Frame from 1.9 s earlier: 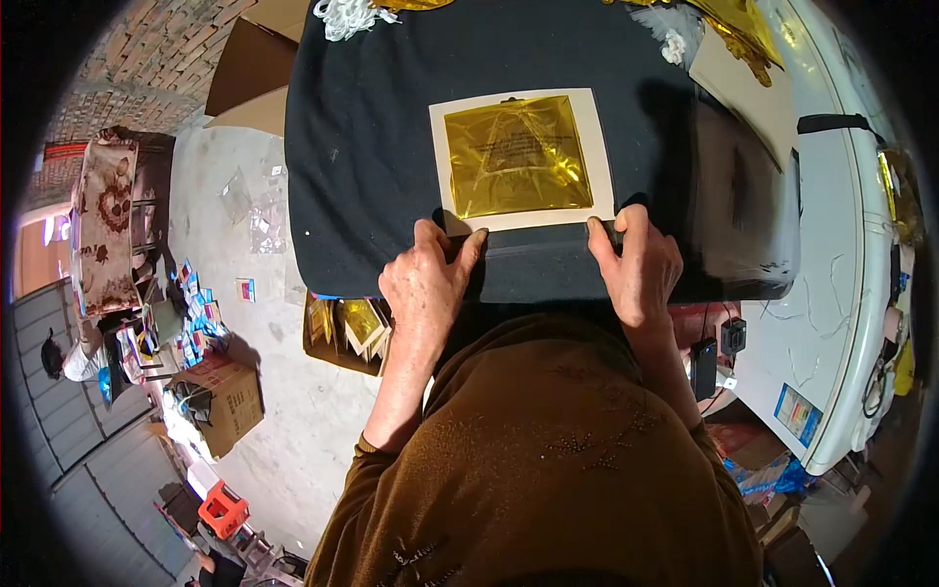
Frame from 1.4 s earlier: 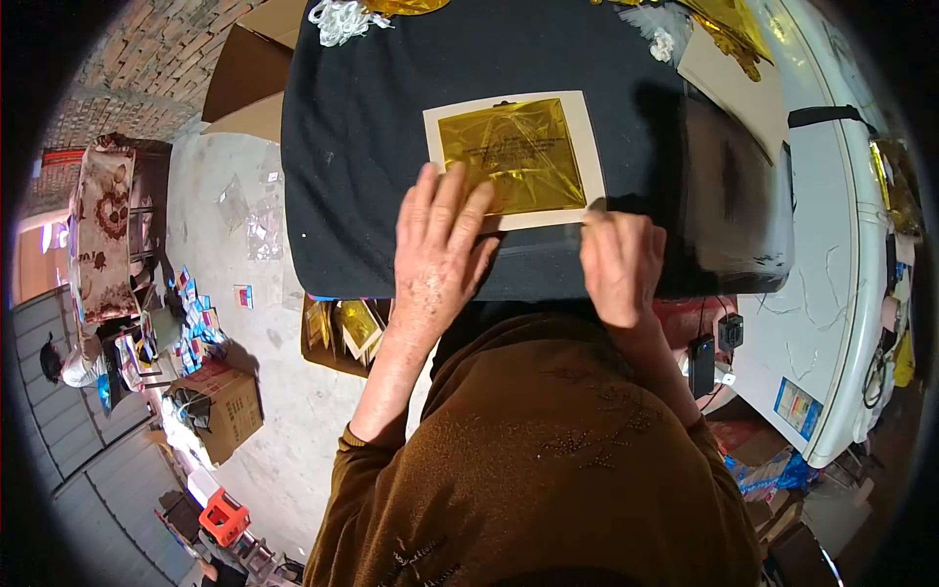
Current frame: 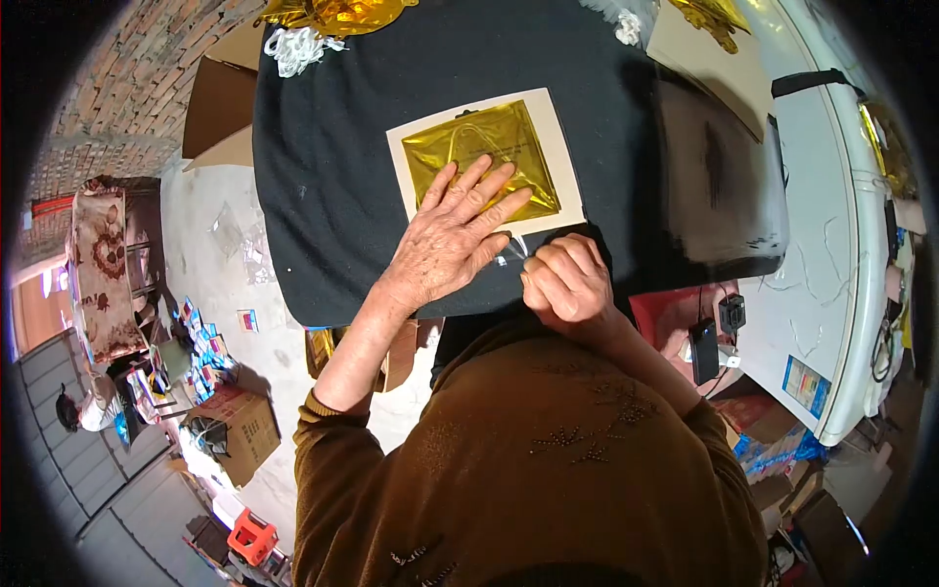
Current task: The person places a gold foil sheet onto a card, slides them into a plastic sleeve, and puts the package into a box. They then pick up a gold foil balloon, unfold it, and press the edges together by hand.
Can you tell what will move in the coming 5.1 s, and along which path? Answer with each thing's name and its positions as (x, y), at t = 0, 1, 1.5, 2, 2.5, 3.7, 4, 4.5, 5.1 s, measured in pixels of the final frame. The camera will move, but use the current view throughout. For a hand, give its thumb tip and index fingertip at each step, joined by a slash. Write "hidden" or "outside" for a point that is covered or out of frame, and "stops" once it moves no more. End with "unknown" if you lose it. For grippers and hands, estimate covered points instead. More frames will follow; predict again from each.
gold foil on card in clear plastic sleeve: (483, 170) (474, 154) (471, 161) (474, 162) (471, 161) (470, 158) (471, 156) (467, 154) (472, 160)
small translucent plastic straw: hidden hidden (563, 41) (561, 217) (565, 199) (550, 174) (549, 166) (544, 155) hidden
left hand: (507, 241)/(529, 192) (512, 228)/(514, 175) (507, 222)/(514, 176) (505, 217)/(517, 180) (504, 219)/(515, 182) (505, 222)/(514, 180) (506, 223)/(513, 179) (505, 221)/(512, 178) (501, 204)/(513, 167)
right hand: (528, 275)/(532, 262) (623, 9)/(633, 8) (582, 71)/(587, 62) (565, 237)/(584, 247) (566, 218)/(586, 237) (567, 226)/(575, 199) (561, 208)/(571, 193) (567, 205)/(571, 195) (529, 270)/(529, 236)

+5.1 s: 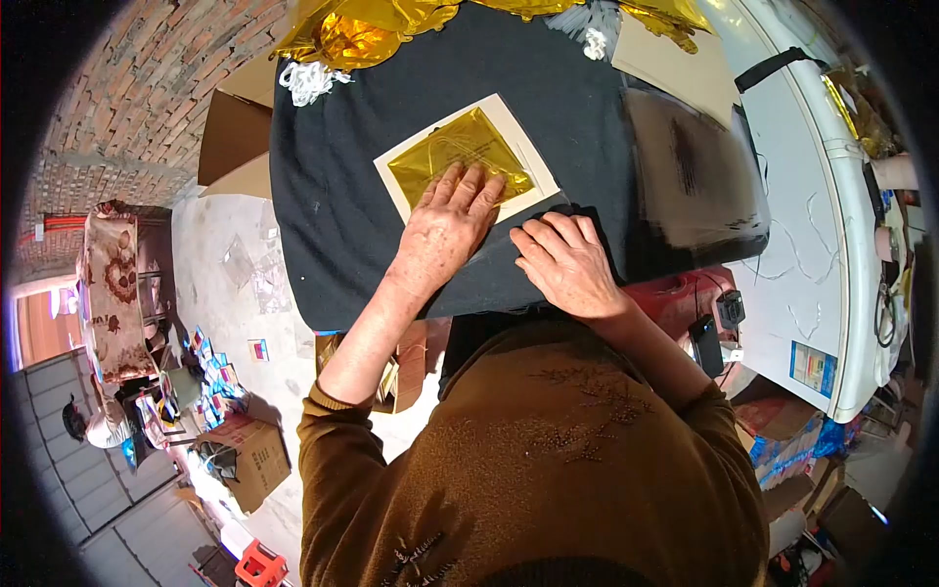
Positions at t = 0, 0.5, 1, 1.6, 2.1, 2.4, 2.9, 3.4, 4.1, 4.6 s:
gold foil on card in clear plastic sleeve: (464, 170) (463, 162) (469, 141) (457, 139) (443, 144) (446, 141) (441, 136) (438, 140) (442, 137) (460, 157)
left hand: (491, 208)/(499, 174) (468, 198)/(485, 156) (435, 140)/(456, 106) (440, 153)/(454, 116) (431, 160)/(434, 127) (425, 153)/(424, 124) (412, 126)/(403, 118) (439, 165)/(427, 147) (410, 129)/(411, 121) (467, 178)/(468, 146)
right hand: (521, 267)/(518, 234) (519, 242)/(508, 214) (496, 195)/(490, 170) (483, 179)/(481, 163) (480, 175)/(478, 161) (479, 172)/(476, 159) (472, 174)/(473, 161) (472, 187)/(472, 173) (472, 182)/(473, 170) (504, 222)/(499, 204)

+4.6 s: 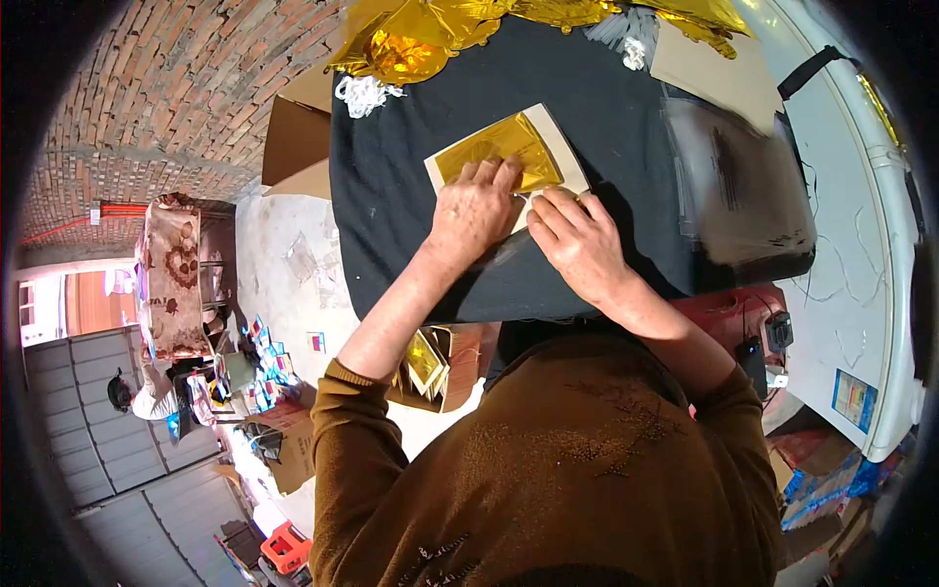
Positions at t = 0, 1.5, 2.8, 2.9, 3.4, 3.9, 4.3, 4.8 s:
gold foil on card in clear plastic sleeve: (503, 170) (505, 184) (502, 183) (499, 184) (503, 184) (508, 184) stops
left hand: (511, 190)/(511, 160) (531, 192)/(517, 146) (442, 200)/(433, 176) (449, 214)/(444, 194) (457, 234)/(455, 216) (524, 189)/(515, 140) (541, 203)/(527, 150) (542, 205)/(527, 156)
right hand: (546, 234)/(540, 216) (554, 244)/(554, 182) (528, 182)/(525, 130) unknown

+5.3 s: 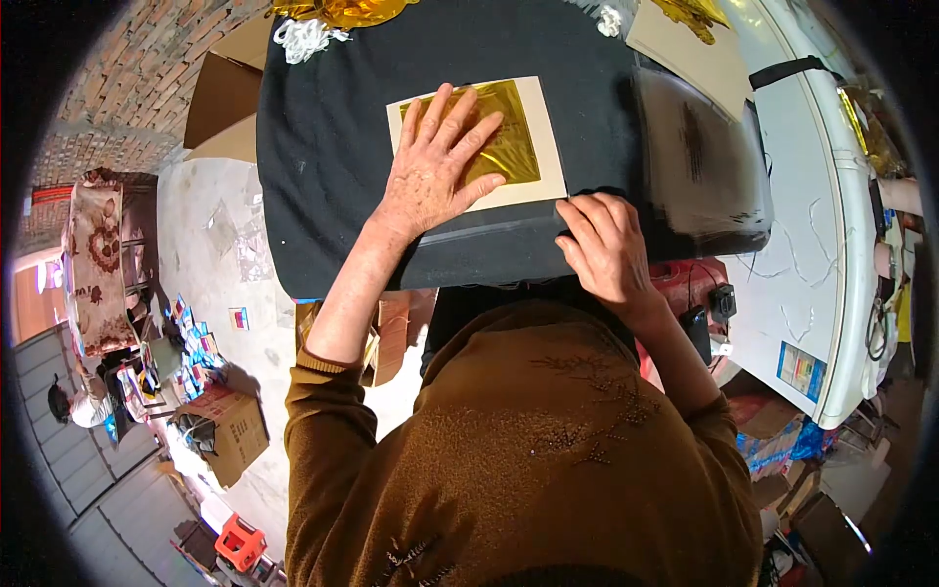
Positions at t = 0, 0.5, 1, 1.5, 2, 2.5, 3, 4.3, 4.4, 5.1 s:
gold foil on card in clear plastic sleeve: (474, 144) (475, 148) (483, 154) (484, 154) (483, 154) (489, 157) (483, 159) (469, 164) (469, 162) (458, 210)
thin clear adhesive backing strip: hidden hidden hidden hidden hidden hidden hidden (538, 344) (537, 416) (581, 308)
left hand: (504, 180)/(499, 116) (522, 267)/(515, 215) (521, 260)/(516, 215) (521, 260)/(516, 218) (522, 260)/(515, 218) (524, 269)/(520, 218) (533, 273)/(528, 212) (502, 287)/(530, 214) (500, 286)/(528, 220) (434, 303)/(432, 295)
right hand: (561, 245)/(563, 206) (569, 247)/(566, 218) (570, 260)/(567, 240) (570, 240)/(572, 226) (565, 242)/(567, 235) (554, 271)/(558, 259) (581, 253)/(583, 243) (624, 340)/(624, 344) (667, 382)/(664, 371) (590, 283)/(583, 243)

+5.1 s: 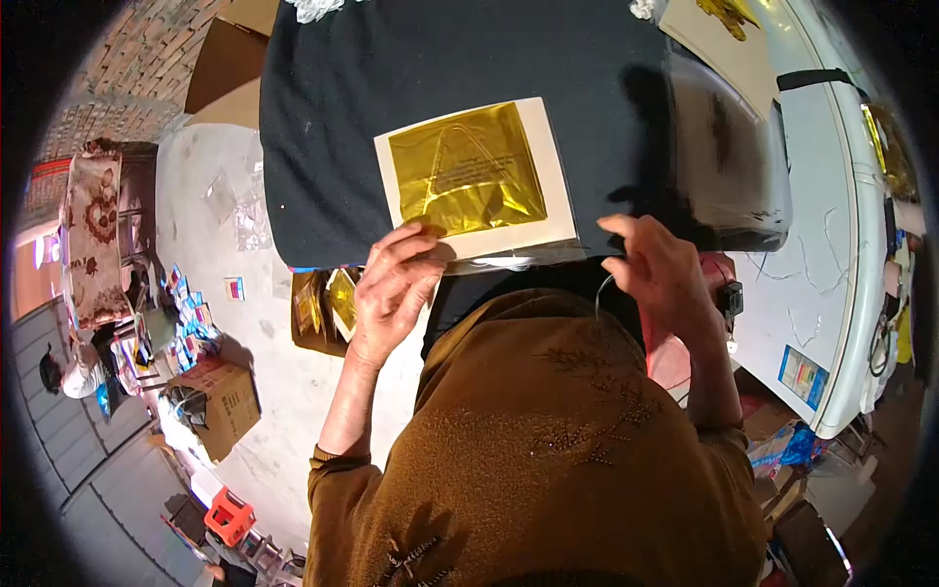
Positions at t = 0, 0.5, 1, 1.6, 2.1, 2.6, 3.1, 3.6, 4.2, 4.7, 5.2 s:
gold foil on card in clear plastic sleeve: (472, 178) (468, 190) (463, 183) (458, 188) (456, 165) (464, 170) (465, 163) (465, 156) (462, 158) (455, 163) (455, 165)
thin clear adhesive backing strip: (600, 292) (563, 294) (551, 285) (549, 287) (546, 248) hidden hidden hidden hidden hidden hidden
left hand: (440, 276)/(440, 268) (427, 262)/(423, 254) (425, 248)/(411, 248) (411, 256)/(398, 265) (420, 236)/(389, 225) (431, 240)/(412, 218) (432, 239)/(417, 220) (428, 237)/(415, 218) (428, 237)/(416, 217) (431, 237)/(413, 218) (428, 237)/(407, 214)
right hand: (610, 266)/(608, 222) (566, 249)/(573, 252) (558, 230)/(575, 234) (564, 225)/(577, 229) (573, 185)/(583, 183) (526, 230)/(523, 219) (523, 210)/(524, 207) (556, 177)/(543, 146) (541, 166)/(521, 111) (502, 149)/(491, 107) (492, 145)/(490, 106)

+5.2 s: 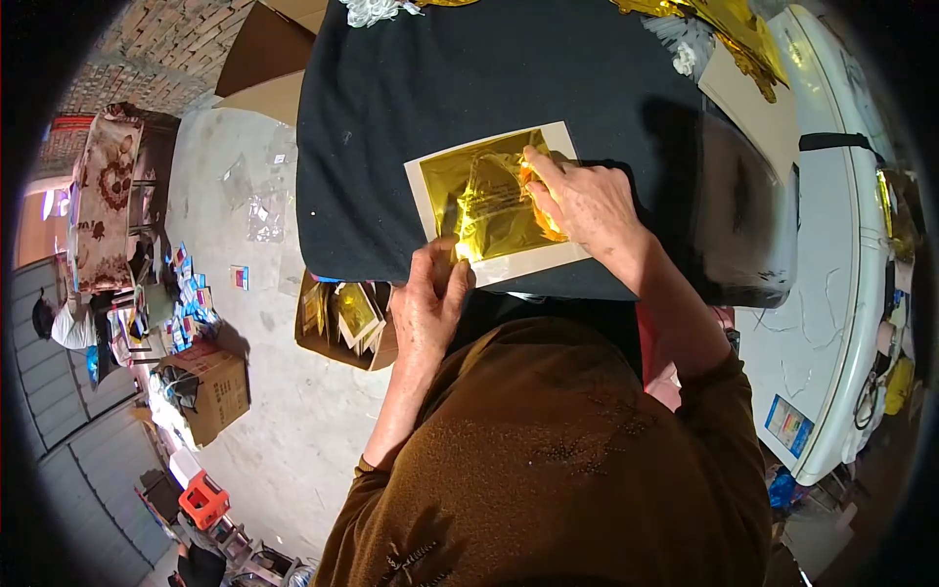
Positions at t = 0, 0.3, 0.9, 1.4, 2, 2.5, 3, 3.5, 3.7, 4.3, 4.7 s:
gold foil on card in clear plastic sleeve: (494, 201) (502, 188) (521, 113) (541, 100) (511, 83) (451, 118) (431, 132) (241, 325) (279, 356) (316, 315) (315, 299)
left hand: (459, 267)/(442, 242) (444, 248)/(399, 201) (440, 120)/(435, 98) (458, 103)/(453, 85) (404, 91)/(379, 65) (471, 184)/(474, 184) (455, 188)/(464, 191) (257, 334)/(265, 322) (288, 353)/(298, 342) (326, 334)/(353, 310) (297, 305)/(303, 299)
right hand: (532, 187)/(534, 147) (547, 163)/(559, 112) (569, 128)/(585, 122) (587, 122)/(590, 101) (574, 115)/(572, 102) (522, 148)/(527, 129) (501, 161)/(514, 138) (531, 167)/(527, 156) (532, 170)/(525, 168) (536, 173)/(531, 170) (719, 288)/(700, 255)

